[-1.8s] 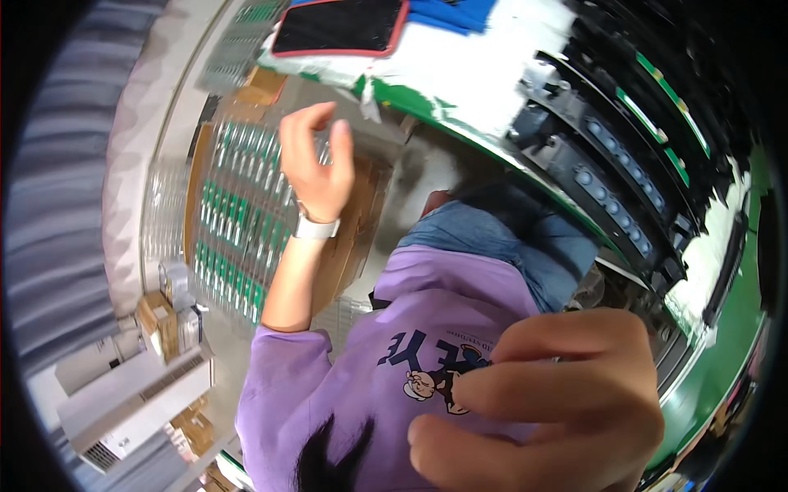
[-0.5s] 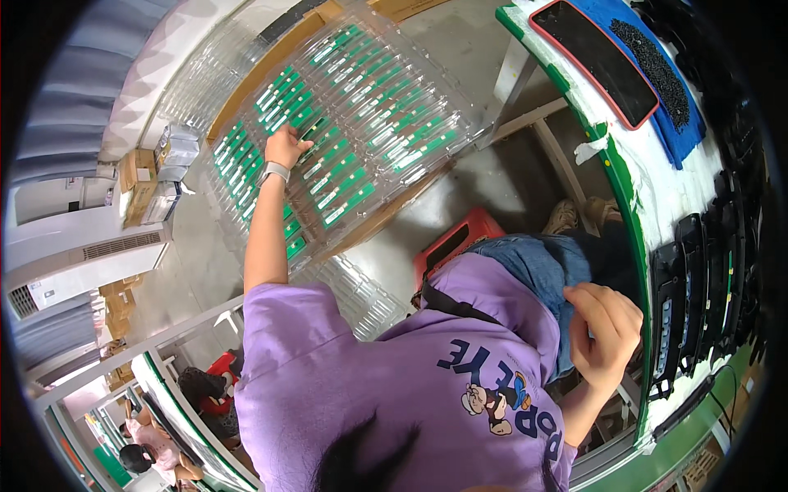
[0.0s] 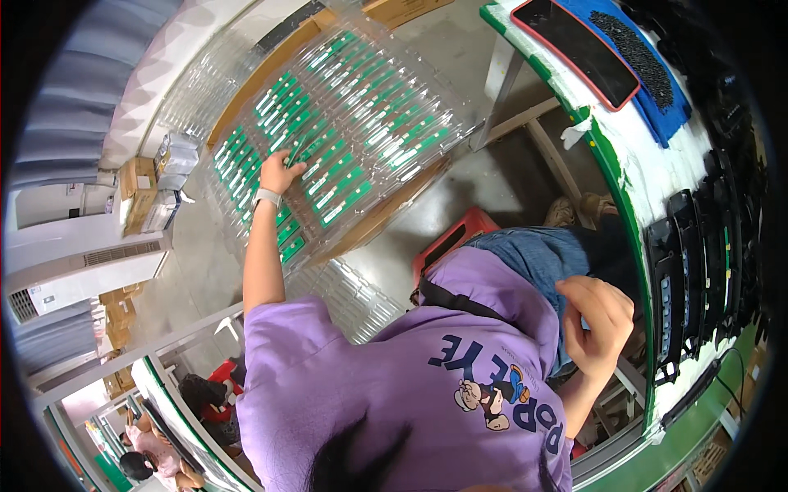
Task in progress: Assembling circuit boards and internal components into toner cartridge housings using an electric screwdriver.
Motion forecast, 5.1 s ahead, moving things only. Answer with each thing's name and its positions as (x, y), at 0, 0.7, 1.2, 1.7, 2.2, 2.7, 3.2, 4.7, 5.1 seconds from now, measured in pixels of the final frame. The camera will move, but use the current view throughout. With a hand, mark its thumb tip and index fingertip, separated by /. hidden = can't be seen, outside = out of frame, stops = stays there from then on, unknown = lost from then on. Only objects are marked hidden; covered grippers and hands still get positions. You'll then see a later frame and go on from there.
green circuit board: hidden (426, 147) (596, 252) (708, 305) (686, 281) (684, 279) (685, 290) stops
green circuit board: (297, 150) (395, 128) (606, 212) (651, 243) (645, 266) (645, 272) (656, 270) (668, 314) (673, 318)
left hand: (304, 166)/(290, 152) (410, 160)/(417, 149) (603, 288)/(593, 266) (642, 280)/(643, 280) (656, 245)/(626, 291) (646, 264)/(636, 292) (662, 254)/(664, 276) (662, 76)/(656, 66) (640, 55)/(632, 44)
right hand: (572, 305)/(570, 285) (536, 273)/(537, 259) (607, 305)/(624, 293) (701, 331)/(707, 331) (686, 300)/(687, 304) (683, 302)/(692, 306) (631, 292)/(652, 287) (658, 335)/(669, 340) (669, 356)/(674, 361)

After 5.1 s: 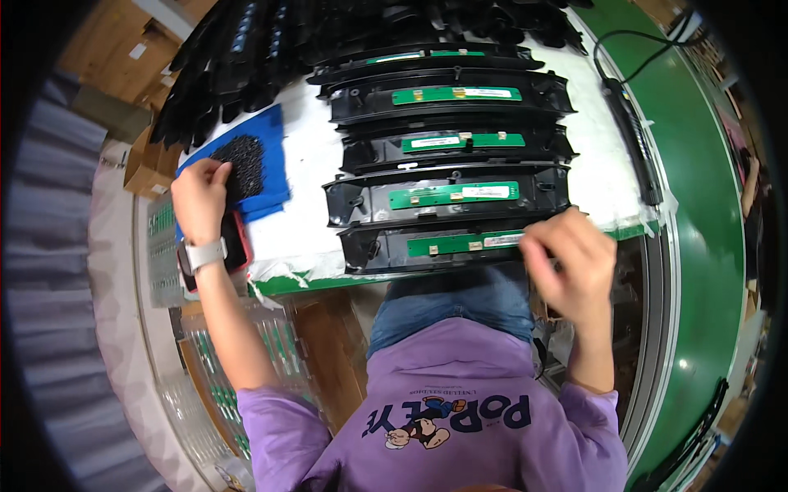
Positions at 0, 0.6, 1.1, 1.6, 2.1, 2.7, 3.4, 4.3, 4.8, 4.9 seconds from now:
black electric screwdriver: (633, 140) (636, 137) (682, 124) outside (540, 20) (555, 34) (544, 26) (578, 61) (592, 70) (587, 69)
left hand: (226, 164)/(218, 165) (225, 118)/(242, 115) (388, 73)/(409, 89) (420, 79)/(431, 94) (447, 112)/(444, 116) (461, 162)/(449, 141) (452, 145)/(445, 145) (449, 108)/(469, 122) (465, 140)/(463, 137) (464, 143)/(461, 138)
right hand: (533, 238)/(540, 237) (636, 145)/(644, 130) unknown

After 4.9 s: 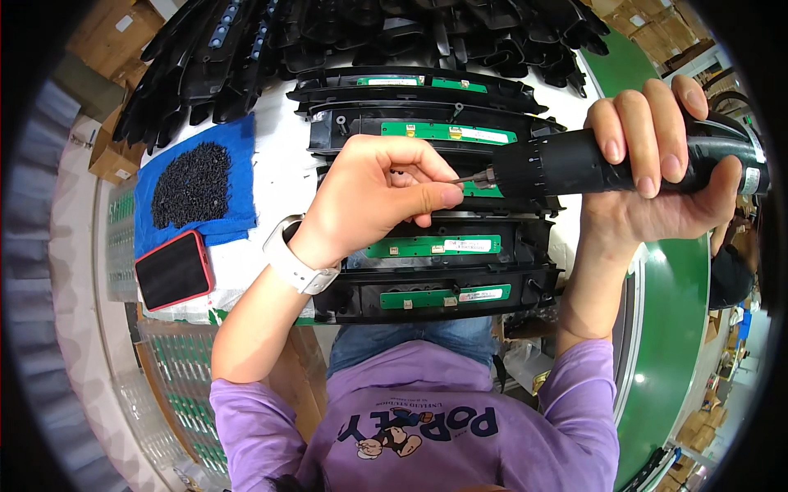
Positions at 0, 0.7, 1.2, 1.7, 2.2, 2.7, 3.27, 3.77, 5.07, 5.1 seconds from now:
black electric screwdriver: (616, 160) (604, 139) (563, 120) (545, 124) (553, 111) (601, 130) (601, 135) (508, 100) (575, 95) (583, 99)
left hand: (455, 195)/(452, 188) (443, 194)/(439, 189) (424, 134)/(427, 149) (426, 142)/(432, 148) (420, 143)/(436, 143) (433, 156)/(445, 145) (433, 170)/(441, 153) (326, 82)/(346, 66) (382, 103)/(388, 134) (386, 108)/(389, 141)
right hand: (737, 196)/(700, 113) (712, 120)/(659, 65) (599, 109)/(515, 46) (579, 120)/(503, 56) (460, 144)/(457, 99) (726, 145)/(671, 72) (708, 137)/(662, 84) (537, 22)/(471, 8) unknown

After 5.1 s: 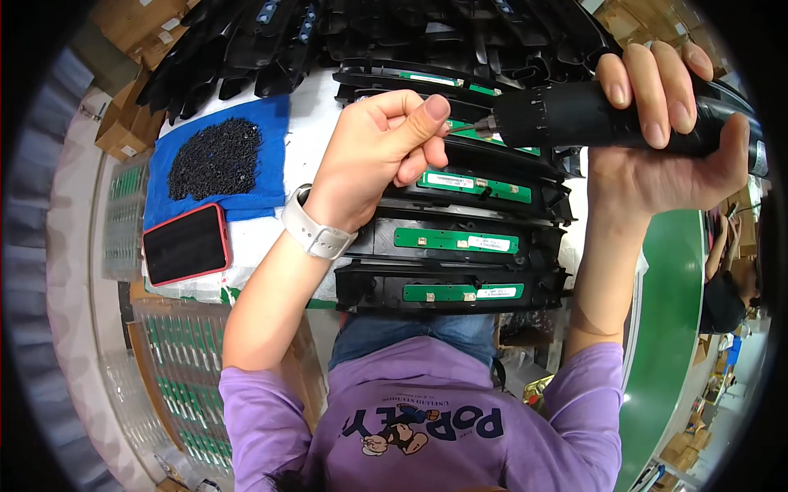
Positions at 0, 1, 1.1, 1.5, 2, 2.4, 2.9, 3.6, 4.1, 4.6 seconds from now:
black electric screwdriver: (616, 118) (656, 166) (653, 166) (644, 147) (651, 184) (634, 183) (636, 223) (607, 201) (619, 263) (629, 302)
left hand: (445, 103)/(439, 133) (436, 118)/(451, 115) (439, 115)/(454, 118) (439, 114)/(455, 143) (469, 140)/(464, 155) (491, 178)/(482, 177) (487, 267)/(481, 195) (435, 265)/(437, 250) (376, 200)/(388, 187) (346, 163)/(333, 161)
right hand: (746, 155)/(703, 73) (675, 166)/(641, 125) (673, 165)/(639, 125) (635, 143)/(612, 123) (731, 205)/(704, 139) (737, 236)/(717, 168) (715, 252)/(677, 170) (587, 236)/(556, 172) (666, 321)/(646, 214) (654, 378)/(657, 273)

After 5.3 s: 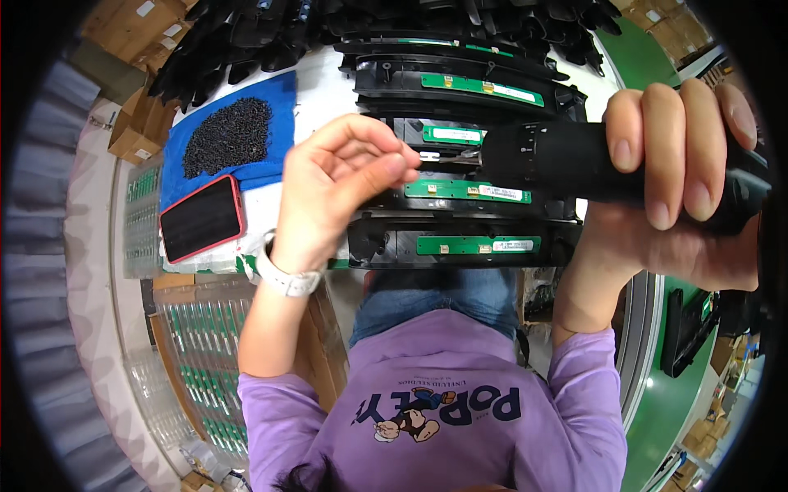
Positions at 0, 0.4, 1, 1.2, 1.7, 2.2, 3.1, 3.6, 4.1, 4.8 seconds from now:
black electric screwdriver: (616, 162) (605, 169) (575, 89) (565, 82) (535, 78) (558, 68) (553, 125) (487, 70) (441, 73) (517, 115)
left hand: (399, 159)/(395, 141) (415, 190)/(421, 175) (243, 121)/(218, 120) (243, 128)/(228, 136) (235, 110)/(234, 116) (323, 117)/(335, 122) (390, 199)/(394, 172) (363, 183)/(368, 174) (376, 179)/(381, 170) (375, 169)/(379, 151)
right hand: (755, 297)/(739, 131) (755, 263)/(716, 114) (601, 39)/(537, 20) (543, 44)/(502, 27) (460, 68)/(479, 58) (455, 79)/(467, 47) (742, 178)/(652, 23) (393, 72)/(408, 39) (342, 201)/(352, 168) unknown

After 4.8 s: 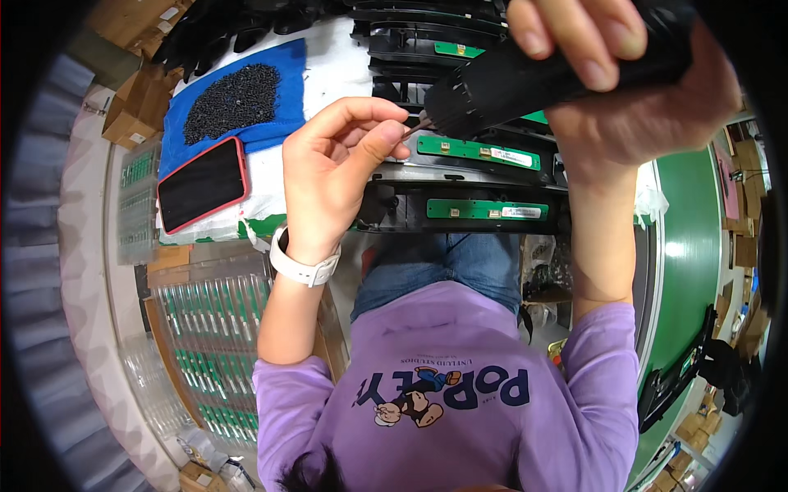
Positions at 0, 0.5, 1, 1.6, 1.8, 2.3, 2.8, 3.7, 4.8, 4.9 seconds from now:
black electric screwdriver: (554, 68) (613, 137) (649, 258) (648, 239) (645, 239) (660, 269) (667, 306) (652, 278) (627, 269) (625, 267)
left hand: (395, 126)/(398, 110) (437, 164)/(441, 142) (469, 250)/(478, 218) (466, 229)/(476, 215) (465, 229)/(475, 215) (463, 230)/(466, 200) (238, 104)/(225, 108) (244, 81)/(231, 87) (214, 190)/(217, 193) (236, 205)/(244, 202)

